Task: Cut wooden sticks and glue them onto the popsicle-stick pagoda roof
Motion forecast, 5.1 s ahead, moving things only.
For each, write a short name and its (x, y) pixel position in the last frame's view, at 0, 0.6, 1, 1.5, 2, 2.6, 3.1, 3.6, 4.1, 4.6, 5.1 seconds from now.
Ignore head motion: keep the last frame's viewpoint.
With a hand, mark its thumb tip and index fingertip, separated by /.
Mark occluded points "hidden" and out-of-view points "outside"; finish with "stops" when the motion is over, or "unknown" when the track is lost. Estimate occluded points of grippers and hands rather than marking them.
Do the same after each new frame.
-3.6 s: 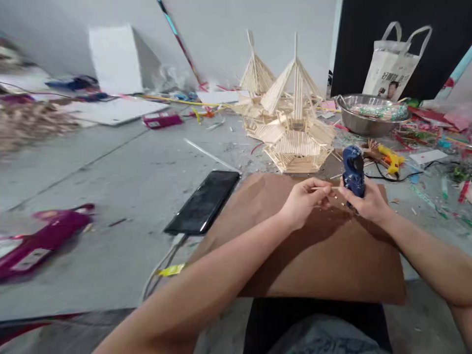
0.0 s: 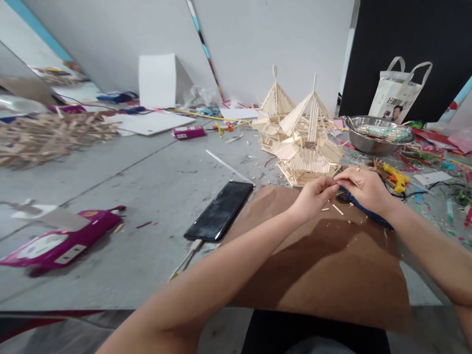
yellow hot glue gun: (396, 177) hidden hidden hidden hidden hidden hidden hidden hidden (407, 180) (422, 145)
thin wooden stick: (336, 182) (329, 134) (326, 121) (319, 118) (319, 117) (318, 119) (319, 119) (320, 119) (319, 129) (322, 130) (332, 128)
left hand: (255, 190)/(252, 195) (239, 147)/(240, 159) (239, 139)/(236, 152) (241, 143)/(234, 153) (239, 143)/(233, 154) (238, 144)/(233, 154) (237, 141)/(232, 154) (237, 140)/(234, 155) (238, 143)/(237, 153) (242, 142)/(242, 152) (250, 146)/(248, 156)
right hand: (254, 186)/(248, 189) (248, 128)/(256, 121) (237, 132)/(244, 120) (235, 132)/(240, 120) (235, 131)/(241, 119) (236, 130)/(242, 119) (234, 130)/(242, 120) (233, 131)/(242, 120) (284, 169)/(284, 169) (310, 184)/(319, 187) (320, 161)/(321, 168)

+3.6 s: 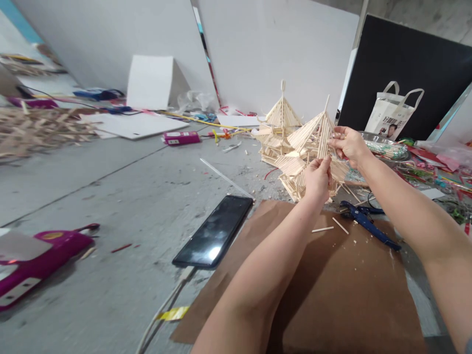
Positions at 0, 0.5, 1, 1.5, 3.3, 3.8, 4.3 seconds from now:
yellow hot glue gun: hidden hidden (401, 201) (415, 172) hidden (364, 157) (367, 145)
thin wooden stick: (327, 144) (328, 154) (331, 155) (342, 154) (387, 159) stops
left hand: (246, 157)/(242, 171) (248, 161)/(245, 170) (253, 160)/(251, 169) (261, 165)/(257, 174) (293, 180)/(292, 186) stops
right hand: (241, 148)/(250, 138) (287, 186)/(287, 186) (310, 200)/(317, 202) (321, 179)/(321, 185) unknown

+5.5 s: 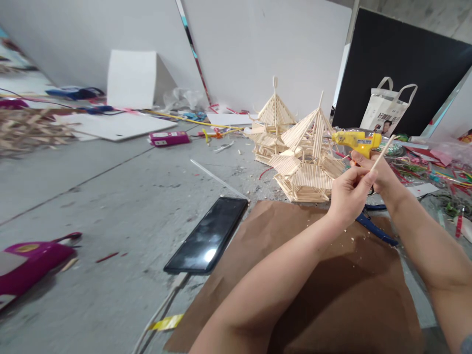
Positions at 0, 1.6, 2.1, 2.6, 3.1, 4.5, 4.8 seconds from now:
yellow hot glue gun: (359, 142) (359, 146) (396, 166) (387, 189) hidden hidden hidden
thin wooden stick: (381, 155) (382, 156) (345, 150) (333, 150) (326, 145) (323, 141) (323, 140)
left hand: (290, 178)/(288, 184) (289, 178)/(288, 184) (261, 165)/(259, 174) (251, 161)/(249, 171) (246, 159)/(244, 169) (241, 158)/(238, 170) (241, 158)/(239, 171)
right hand: (265, 157)/(269, 167) (264, 163)/(266, 164) (300, 169)/(299, 174) (305, 183)/(312, 191) (255, 146)/(256, 149) (240, 142)/(243, 136) (240, 142)/(243, 134)

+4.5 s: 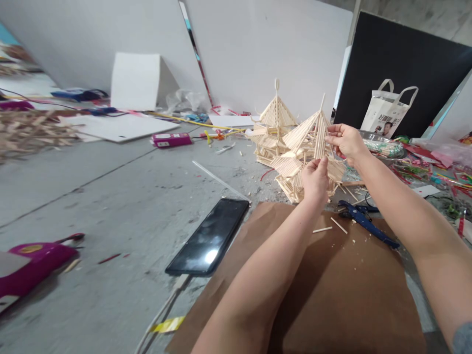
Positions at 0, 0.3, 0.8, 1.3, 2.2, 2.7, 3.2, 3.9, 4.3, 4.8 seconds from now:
thin wooden stick: (339, 225) (339, 225) (339, 225) (339, 225) (339, 225) (339, 225) (337, 228) (357, 193) (350, 146) (337, 149)
left hand: (243, 160)/(240, 172) (243, 160)/(240, 172) (242, 165)/(240, 171) (242, 164)/(240, 170) (257, 174)/(258, 175) (277, 178)/(281, 181) (247, 223)/(243, 225) (256, 219)/(252, 222) (262, 171)/(260, 174) (248, 159)/(252, 167)
right hand: (241, 144)/(244, 138) (241, 144)/(245, 136) (241, 144)/(244, 136) (243, 142)/(245, 137) (260, 146)/(263, 144) (263, 211)/(261, 211) (253, 231)/(251, 228) (269, 199)/(267, 201) (254, 146)/(255, 149) (244, 151)/(248, 153)

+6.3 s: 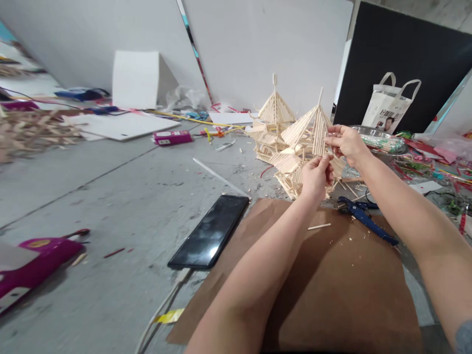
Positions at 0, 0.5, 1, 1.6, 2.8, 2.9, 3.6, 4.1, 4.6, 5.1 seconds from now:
blue cutting pliers: (361, 213) (361, 213) (361, 213) (361, 213) (364, 220) (365, 214) (366, 196) (369, 202) (348, 204) (343, 210)
thin wooden stick: (325, 143) (326, 143) (326, 143) (337, 151) (356, 227) (356, 230) (361, 233) (366, 238) (340, 220) (337, 220)
left hand: (245, 158)/(247, 164) (244, 158)/(247, 164) (248, 162)/(243, 167) (251, 163)/(250, 172) (251, 219)/(249, 225) (253, 223)/(251, 229) (258, 224)/(256, 228) (268, 230)/(267, 236) (243, 212)/(243, 214) (242, 214)/(243, 214)
right hand: (239, 145)/(244, 138) (240, 145)/(244, 138) (240, 145)/(244, 138) (253, 143)/(258, 140) (286, 229)/(289, 228) (288, 222)/(288, 221) (285, 213)/(278, 211) (279, 224)/(269, 213) (272, 223)/(272, 199) (271, 226)/(267, 204)

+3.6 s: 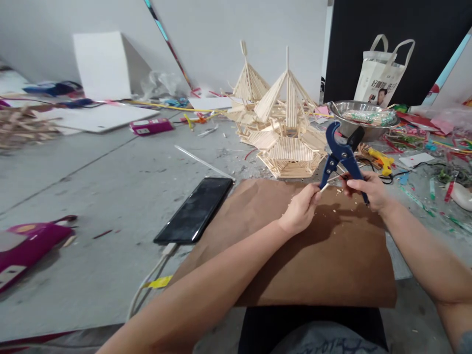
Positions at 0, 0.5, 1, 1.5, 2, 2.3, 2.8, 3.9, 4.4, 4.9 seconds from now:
blue cutting pliers: (344, 159) (344, 164) (328, 171) (324, 178) (324, 179) (324, 179) (324, 180) (325, 178) (354, 158) (353, 167)
thin wooden stick: (322, 190) (331, 194) (305, 174) (303, 174) (302, 174) (302, 175) (304, 179) (307, 178) (304, 170) (312, 128)
left hand: (237, 198)/(237, 202) (246, 202)/(247, 209) (222, 187)/(223, 190) (222, 189)/(224, 190) (223, 189)/(222, 193) (223, 189)/(222, 193) (221, 189)/(224, 189) (222, 189)/(223, 190) (222, 184)/(224, 185) (224, 148)/(224, 157)
right hand: (263, 186)/(259, 184) (255, 195)/(248, 187) (254, 197)/(254, 174) (255, 201)/(250, 180) (255, 202)/(250, 182) (256, 202)/(250, 184) (256, 204)/(250, 189) (255, 201)/(254, 193) (269, 178)/(281, 170) (264, 178)/(272, 170)

